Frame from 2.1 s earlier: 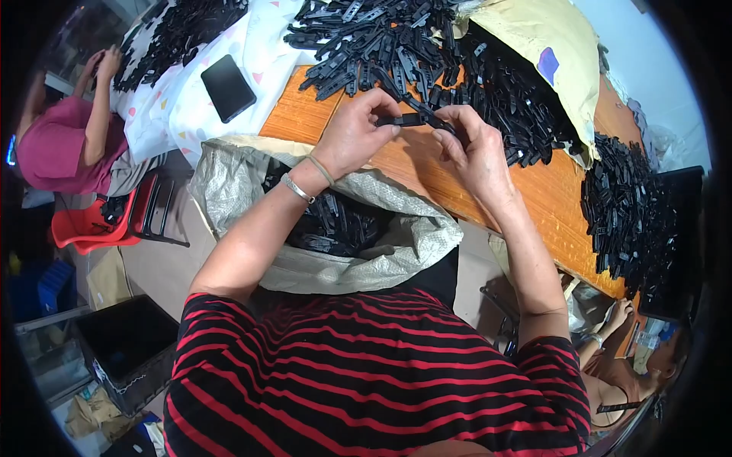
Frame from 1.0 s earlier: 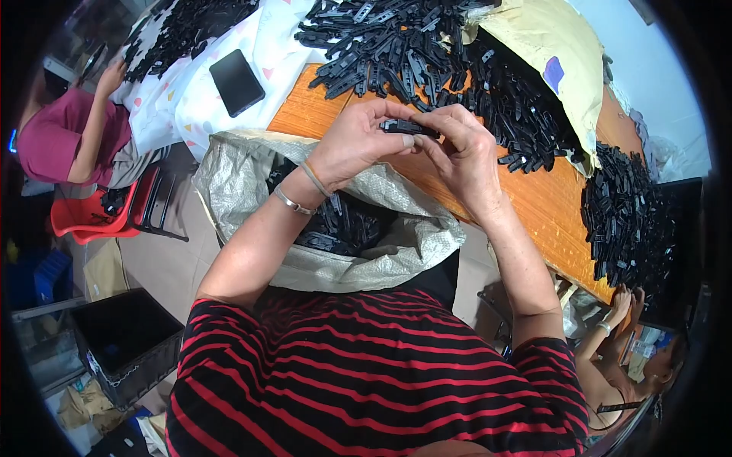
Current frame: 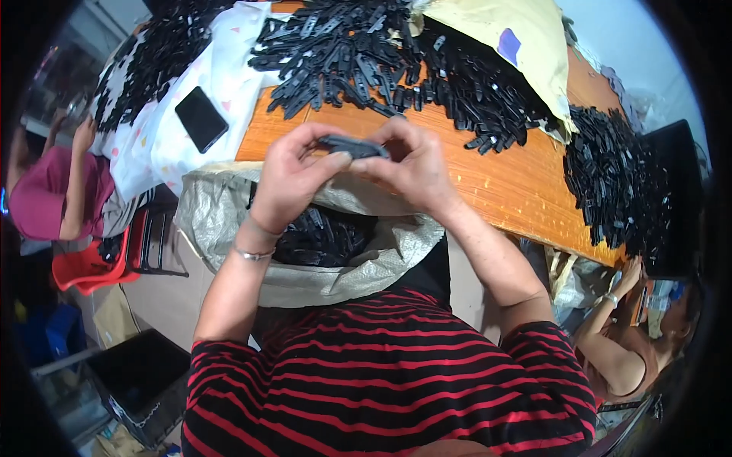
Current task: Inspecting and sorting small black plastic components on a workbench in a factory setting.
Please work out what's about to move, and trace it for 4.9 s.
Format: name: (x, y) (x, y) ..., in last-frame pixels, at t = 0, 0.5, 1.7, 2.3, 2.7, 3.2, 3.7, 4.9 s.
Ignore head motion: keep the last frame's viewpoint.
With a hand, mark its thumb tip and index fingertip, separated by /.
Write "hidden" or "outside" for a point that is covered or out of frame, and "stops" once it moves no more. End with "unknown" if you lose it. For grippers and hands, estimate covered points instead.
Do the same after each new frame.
flat black plastic strip: hidden hidden (396, 125) (387, 124) (389, 121) (381, 125) hidden hidden
black plastic clip piece: hidden (476, 146) (409, 125) (403, 126) (400, 126) (386, 123) hidden hidden
left hand: (343, 156)/(343, 137) (330, 135)/(335, 118) (401, 141)/(390, 126) (392, 135)/(392, 116) (400, 135)/(394, 109) (390, 136)/(391, 116) (332, 185)/(333, 180) (379, 120)/(366, 103)
right hand: (354, 167)/(367, 145) (480, 153)/(479, 140) (406, 136)/(417, 129) (406, 133)/(405, 124) (403, 139)/(405, 129) (384, 141)/(404, 119) (366, 191)/(379, 172) (440, 126)/(451, 117)

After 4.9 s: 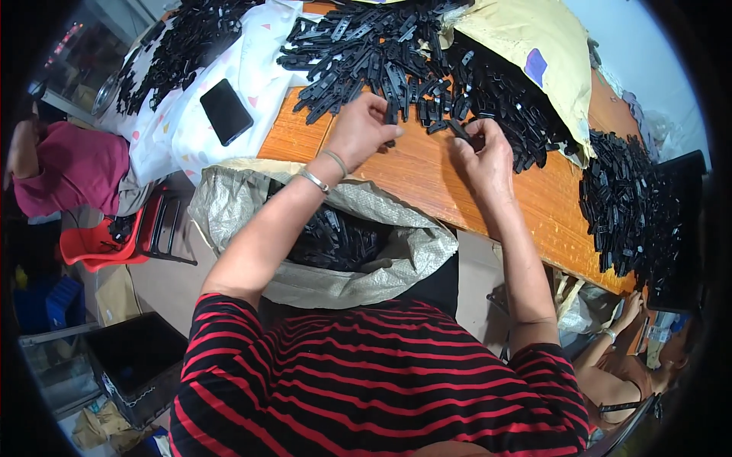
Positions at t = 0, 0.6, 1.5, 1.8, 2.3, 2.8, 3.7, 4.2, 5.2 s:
flat black plastic strip: (390, 119) (406, 130) (399, 124) (397, 119) (375, 144) hidden hidden hidden hidden
black plastic clip piece: (462, 133) (421, 125) (404, 125) (401, 121) (379, 143) hidden hidden hidden hidden
flat black plastic strip: hidden hidden hidden hidden hidden (323, 107) (319, 101) (371, 132) (373, 136)
black plastic clip piece: hidden hidden hidden hidden hidden hidden (436, 138) (402, 121) (383, 134)
left hand: (401, 129)/(389, 111) (410, 134)/(406, 111) (409, 136)/(410, 110) (411, 134)/(408, 103) (397, 147)/(396, 135) (343, 154)/(343, 143) (322, 111)/(317, 97) (376, 140)/(379, 123) (378, 143)/(387, 119)
right hand: (460, 140)/(472, 131) (422, 140)/(428, 132) (410, 142)/(422, 130) (401, 141)/(413, 128) (382, 169)/(400, 163) (446, 137)/(445, 123) (440, 141)/(440, 131) (409, 130)/(405, 111) (379, 152)/(394, 131)

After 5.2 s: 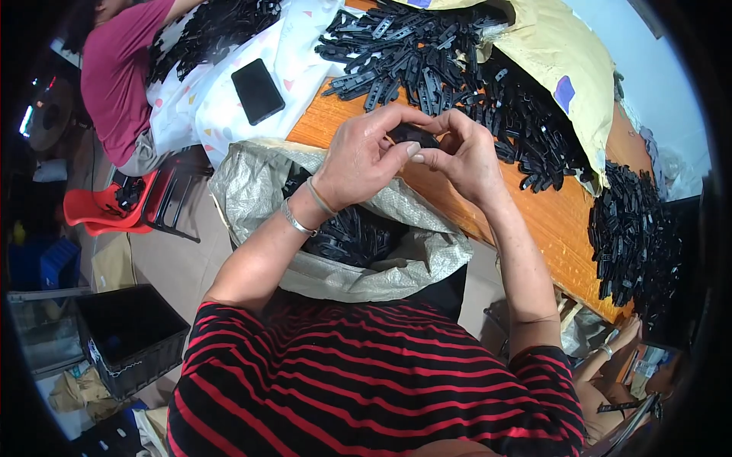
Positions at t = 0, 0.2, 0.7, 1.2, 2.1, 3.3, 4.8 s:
flat black plastic strip: (411, 136) (412, 136) (385, 166) hidden hidden hidden hidden
black plastic clip piece: (417, 136) (419, 136) (388, 167) hidden hidden hidden hidden
black plastic clip piece: hidden hidden hidden (460, 110) (452, 152) (411, 121) hidden
left hand: (413, 144)/(424, 121) (412, 144)/(425, 118) (381, 170)/(387, 164) (371, 114)/(368, 100) (395, 113)/(387, 105) (415, 133)/(415, 103) (377, 96)/(369, 89)
right hand: (410, 153)/(427, 134) (410, 150)/(432, 138) (389, 191)/(405, 176) (459, 120)/(465, 110) (455, 159)/(462, 148) (415, 134)/(424, 116) (456, 139)/(461, 134)

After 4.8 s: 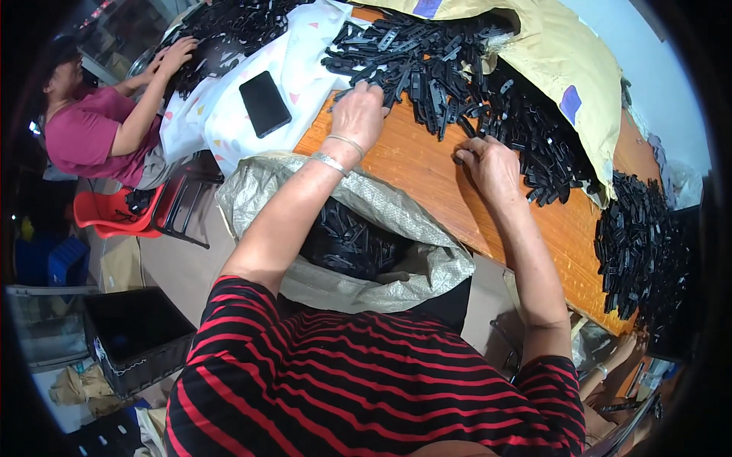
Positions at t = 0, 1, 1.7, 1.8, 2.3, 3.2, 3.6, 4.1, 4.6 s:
flat black plastic strip: hidden (372, 111) (379, 130) (381, 127) (385, 132) (344, 173) hidden hidden hidden
black plastic clip piece: (460, 158) (454, 140) (399, 129) (400, 128) (393, 134) (347, 181) hidden hidden hidden
black plastic clip piece: hidden hidden hidden hidden hidden hidden (462, 143) (452, 167) (448, 161)
left hand: (384, 108)/(377, 102) (365, 119)/(359, 110) (388, 139)/(381, 113) (390, 138)/(383, 110) (393, 146)/(384, 106) (343, 167)/(347, 141) (378, 129)/(372, 114) (372, 120)/(364, 120) (384, 130)/(380, 121)
right hand: (462, 152)/(468, 147) (454, 148)/(470, 146) (404, 138)/(410, 128) (406, 139)/(411, 127) (389, 152)/(405, 130) (361, 194)/(380, 188) (452, 152)/(468, 144) (455, 168)/(459, 156) (450, 170)/(456, 159)

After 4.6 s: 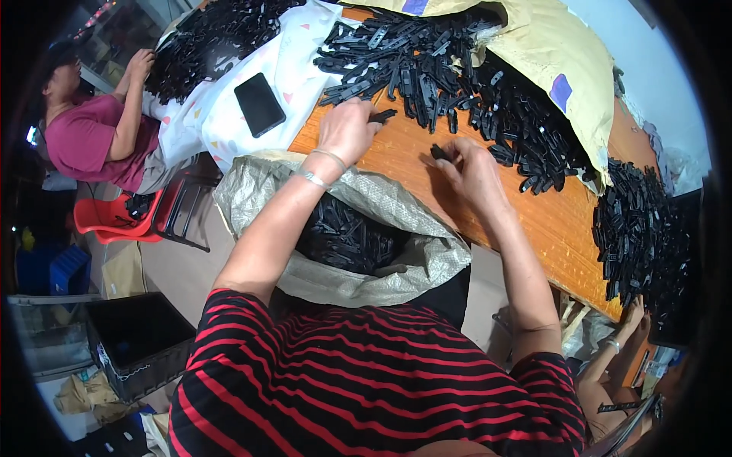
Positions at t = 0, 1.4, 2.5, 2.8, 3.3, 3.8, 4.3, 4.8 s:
flat black plastic strip: (382, 117) (403, 131) hidden hidden hidden hidden hidden hidden
black plastic clip piece: (440, 154) (409, 131) hidden hidden hidden hidden hidden hidden
flat black plastic strip: hidden hidden hidden (404, 109) (401, 120) (391, 130) (387, 127) (373, 147)
black plastic clip piece: hidden hidden (450, 112) (450, 128) (416, 128) (408, 133) (396, 131) (379, 149)
left hand: (377, 127)/(372, 118) (416, 143)/(412, 122) (400, 110)/(409, 104) (399, 121)/(395, 115) (411, 139)/(411, 112) (396, 138)/(402, 124) (402, 147)/(400, 118) (387, 159)/(389, 141)
right hand: (443, 162)/(448, 152) (400, 148)/(419, 125) (444, 119)/(455, 110) (445, 134)/(449, 122) (417, 132)/(421, 117) (414, 140)/(417, 125) (404, 149)/(410, 131) (377, 164)/(390, 143)

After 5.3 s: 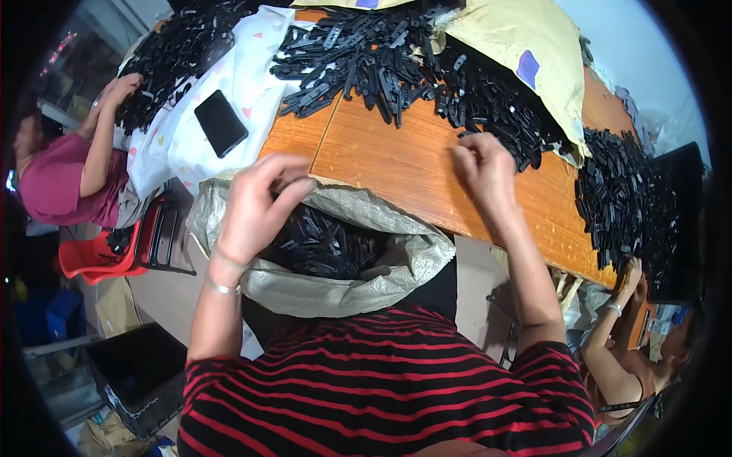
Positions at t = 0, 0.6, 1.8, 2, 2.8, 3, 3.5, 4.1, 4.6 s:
flat black plastic strip: hidden (380, 119) (377, 120) (379, 122) (390, 128) (392, 131) (384, 135) (371, 136) (367, 144)
black plastic clip piece: hidden (449, 158) (396, 128) (396, 128) (398, 138) (395, 143) (391, 142) (377, 138) (374, 146)
left hand: (314, 184)/(310, 169) (376, 109)/(377, 107) (383, 132)/(381, 101) (387, 136)/(377, 100) (401, 148)/(394, 111) (401, 149)/(393, 117) (398, 152)/(386, 119) (385, 145)/(380, 125) (358, 147)/(360, 127)
right hand: (453, 153)/(459, 146) (456, 165)/(453, 151) (403, 138)/(400, 122) (400, 139)/(399, 122) (407, 146)/(406, 130) (406, 142)/(406, 121) (395, 155)/(400, 133) (379, 154)/(398, 140) (366, 161)/(384, 146)

